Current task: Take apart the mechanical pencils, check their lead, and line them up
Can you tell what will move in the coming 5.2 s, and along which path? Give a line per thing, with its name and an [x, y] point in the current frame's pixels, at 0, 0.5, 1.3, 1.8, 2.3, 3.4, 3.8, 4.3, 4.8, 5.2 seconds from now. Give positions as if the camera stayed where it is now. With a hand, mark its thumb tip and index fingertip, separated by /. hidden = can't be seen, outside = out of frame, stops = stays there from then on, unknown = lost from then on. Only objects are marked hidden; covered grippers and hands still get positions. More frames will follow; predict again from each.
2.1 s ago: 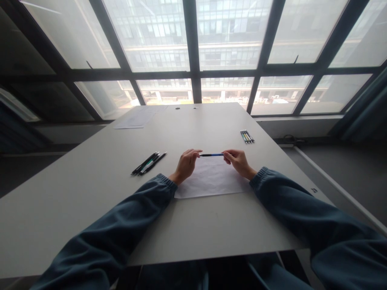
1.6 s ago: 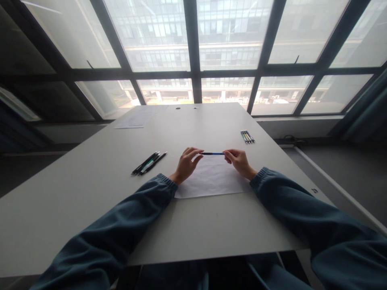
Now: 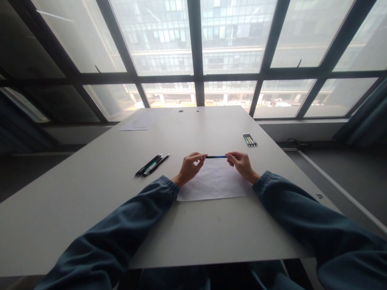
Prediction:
blue pencil barrel with black grip: [218, 156] [218, 157] [228, 152] [225, 147] [217, 149] [216, 152] stops
thin inner lead tube: hidden hidden [210, 154] [201, 150] [205, 156] [208, 161] [209, 160] [216, 160] stops
left hand: [205, 159]/[208, 157] [206, 160]/[206, 159] [202, 156]/[203, 158] [196, 155]/[197, 158] [200, 160]/[200, 163] [203, 164]/[202, 164] [202, 162]/[201, 163] [199, 160]/[202, 160] [196, 161]/[198, 162] [193, 163]/[199, 159]
right hand: [227, 155]/[226, 156] [228, 156]/[226, 156] [238, 150]/[236, 150] [234, 149]/[232, 148] [223, 149]/[225, 148] [213, 160]/[212, 161] [217, 160]/[216, 162] [222, 161]/[221, 163] stops

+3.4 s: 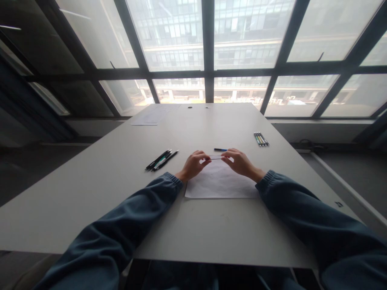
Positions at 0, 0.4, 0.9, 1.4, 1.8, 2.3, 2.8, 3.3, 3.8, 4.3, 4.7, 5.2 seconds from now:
thin inner lead tube: [216, 159] [218, 158] [224, 158] stops
left hand: [211, 161]/[210, 161] [210, 159]/[209, 161] [208, 157]/[210, 157] [204, 158]/[206, 159] [201, 160]/[207, 156] [210, 163]/[210, 163] [210, 160]/[209, 161] [210, 161]/[210, 162] [204, 156]/[206, 155] [207, 157]/[208, 159] [209, 161]/[208, 161] [208, 164]/[207, 162]
right hand: [222, 158]/[221, 158] [225, 158]/[224, 160] [231, 159]/[229, 162] [231, 160]/[229, 162] [231, 160]/[229, 162] [231, 161]/[229, 162] [230, 159]/[228, 161] [230, 160]/[228, 162] [234, 155]/[231, 156] [235, 152]/[233, 153] [233, 154]/[232, 156] [231, 156]/[229, 158]

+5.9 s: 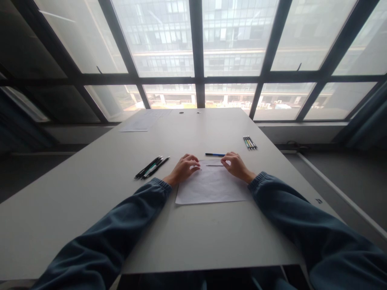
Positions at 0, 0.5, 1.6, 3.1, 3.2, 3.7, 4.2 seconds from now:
right hand: [222, 161]/[222, 164] [223, 163]/[222, 165] [221, 166]/[220, 167] [219, 164]/[219, 167] [219, 164]/[219, 167] [217, 166]/[215, 167] [214, 166]/[213, 169]

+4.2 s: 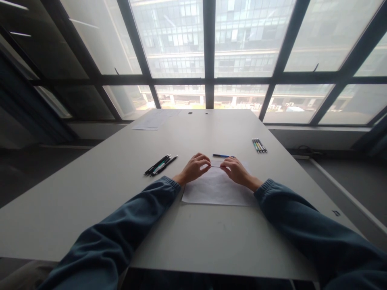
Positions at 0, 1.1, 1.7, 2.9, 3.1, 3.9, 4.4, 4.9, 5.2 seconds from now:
blue pencil barrel with black grip: [223, 156] [223, 156] [223, 156] [223, 156] [223, 156] [224, 157] [226, 153] [233, 157] [232, 158]
thin inner lead tube: [217, 167] [218, 162] [219, 163] [217, 166] [217, 166] [214, 162] [212, 159] stops
left hand: [211, 167]/[211, 168] [209, 161]/[208, 161] [211, 162]/[210, 163] [213, 168]/[214, 167] [212, 167]/[212, 167] [209, 162]/[208, 164] [207, 159]/[207, 160] stops
right hand: [221, 167]/[221, 170] [226, 163]/[225, 166] [225, 164]/[224, 167] [221, 167]/[221, 171] [221, 167]/[220, 170] [228, 156]/[227, 155] [231, 154]/[230, 155] [238, 159]/[236, 159] [237, 160]/[235, 160]

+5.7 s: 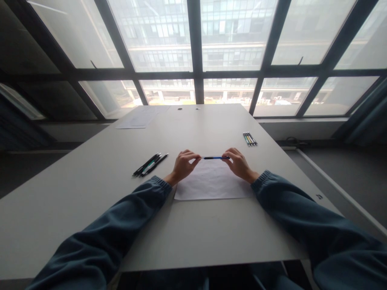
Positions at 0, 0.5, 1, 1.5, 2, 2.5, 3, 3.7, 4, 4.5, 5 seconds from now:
left hand: [201, 158]/[201, 160] [202, 160]/[202, 162] [203, 161]/[203, 161] [203, 161]/[201, 159] [202, 159]/[202, 156] [202, 159]/[201, 159] [202, 160]/[202, 158] [203, 160]/[203, 159] [205, 164]/[202, 150] [201, 158]/[197, 167] [203, 160]/[200, 164]

